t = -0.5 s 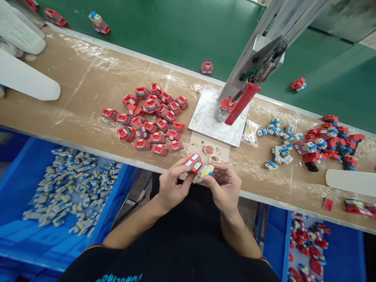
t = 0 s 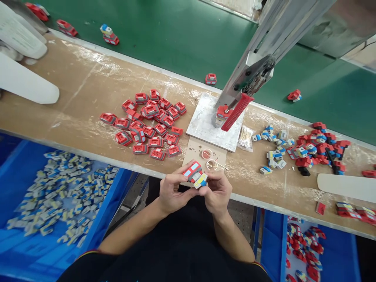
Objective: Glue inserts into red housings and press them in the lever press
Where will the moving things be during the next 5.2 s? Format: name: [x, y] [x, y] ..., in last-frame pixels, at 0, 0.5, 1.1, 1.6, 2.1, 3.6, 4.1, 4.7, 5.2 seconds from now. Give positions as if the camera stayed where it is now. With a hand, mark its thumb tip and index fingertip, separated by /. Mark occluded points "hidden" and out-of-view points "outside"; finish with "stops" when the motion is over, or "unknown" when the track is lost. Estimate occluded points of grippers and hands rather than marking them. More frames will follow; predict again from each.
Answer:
red toy housing with windows: [192, 171] [180, 171] [154, 162] [157, 156] [156, 137] hidden [227, 112] [223, 110] [223, 111]
white, yellow and blue insert: [201, 181] [182, 185] [154, 174] [154, 166] [160, 145] hidden hidden hidden hidden
red housing with fitted insert: [223, 112] [223, 112] [223, 112] [226, 112] [265, 97] hidden [303, 83] stops
red press lever handle: [237, 112] [237, 112] hidden outside outside [242, 114] [258, 101] [237, 113] [234, 114]
left hand: [201, 192]/[187, 179] [179, 191]/[168, 168] [149, 179]/[144, 156] [148, 169]/[149, 151] [156, 145]/[149, 133] unknown
right hand: [201, 188]/[202, 176] [221, 168]/[219, 145] unknown

